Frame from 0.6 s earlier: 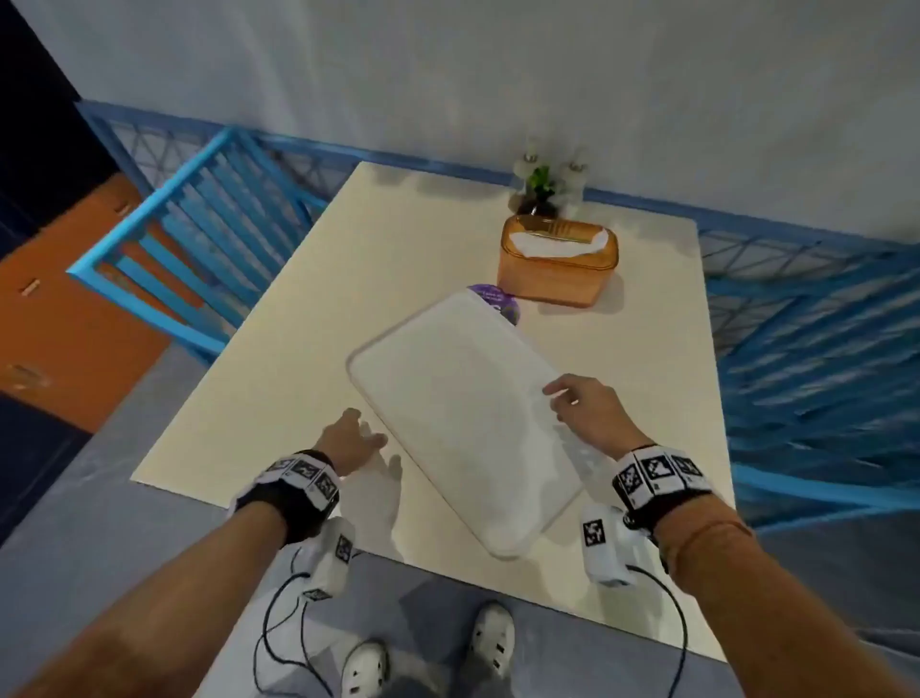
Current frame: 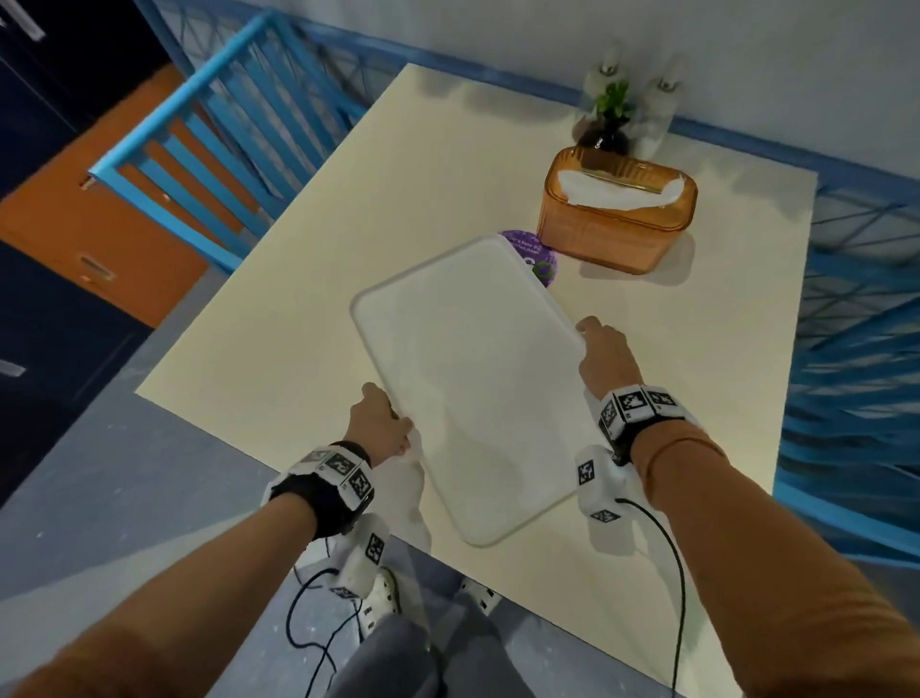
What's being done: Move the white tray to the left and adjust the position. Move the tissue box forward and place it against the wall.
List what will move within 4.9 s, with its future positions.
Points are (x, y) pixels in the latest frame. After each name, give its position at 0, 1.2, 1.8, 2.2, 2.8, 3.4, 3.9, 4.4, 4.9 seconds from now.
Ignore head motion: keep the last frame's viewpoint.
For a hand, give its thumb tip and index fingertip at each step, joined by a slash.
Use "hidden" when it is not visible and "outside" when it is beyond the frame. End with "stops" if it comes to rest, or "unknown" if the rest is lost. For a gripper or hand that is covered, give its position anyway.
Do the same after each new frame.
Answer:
white rectangular tray: (482, 386) (381, 326) (342, 257) (350, 246) (357, 242) stops
orange tissue box: (615, 209) (615, 209) (615, 209) (615, 209) (615, 209) (615, 209) (611, 209) (593, 218) (473, 94)
left hand: (405, 421)/(391, 404) (280, 341)/(287, 326) (253, 261)/(259, 253) (260, 245)/(266, 236) (257, 244)/(270, 231) (483, 196)/(481, 209) (569, 156)/(563, 183) (543, 174)/(545, 201) (413, 49)/(426, 77)
right hand: (595, 358)/(583, 334) (461, 396)/(467, 387) (402, 322)/(410, 317) (414, 308)/(423, 304) (409, 308)/(417, 302) (652, 250)/(646, 259) (679, 188)/(669, 204) (655, 203)/(650, 208) (526, 81)/(525, 76)

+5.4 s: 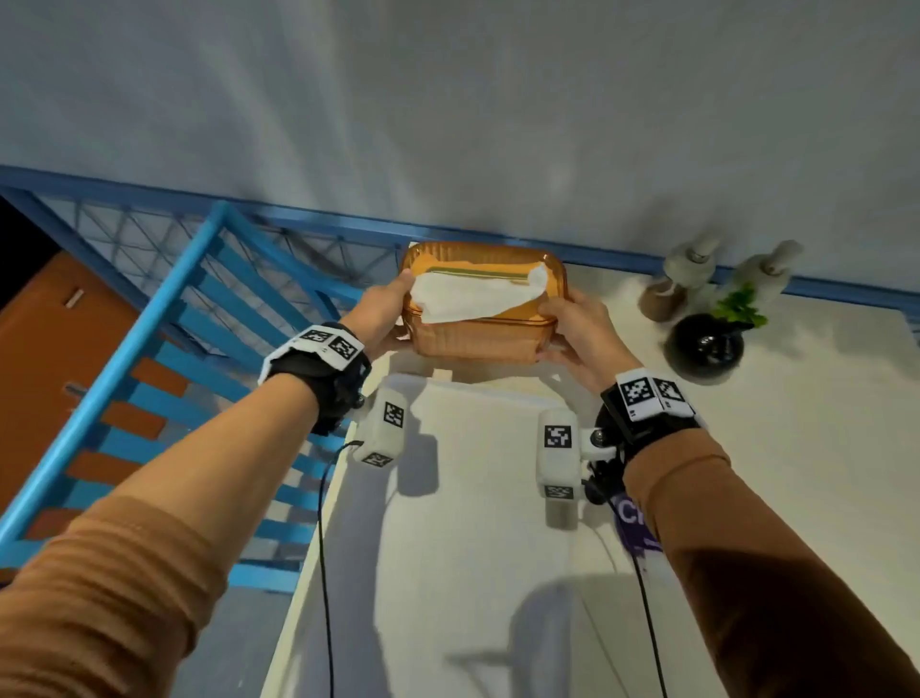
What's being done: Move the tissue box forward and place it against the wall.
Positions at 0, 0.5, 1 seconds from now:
orange tissue box: (482, 301) (480, 312) (480, 279)
left hand: (415, 269)/(429, 290) (408, 289)/(410, 280) (419, 272)/(412, 241)
right hand: (539, 306)/(533, 285) (532, 327)/(566, 290) (522, 298)/(537, 252)

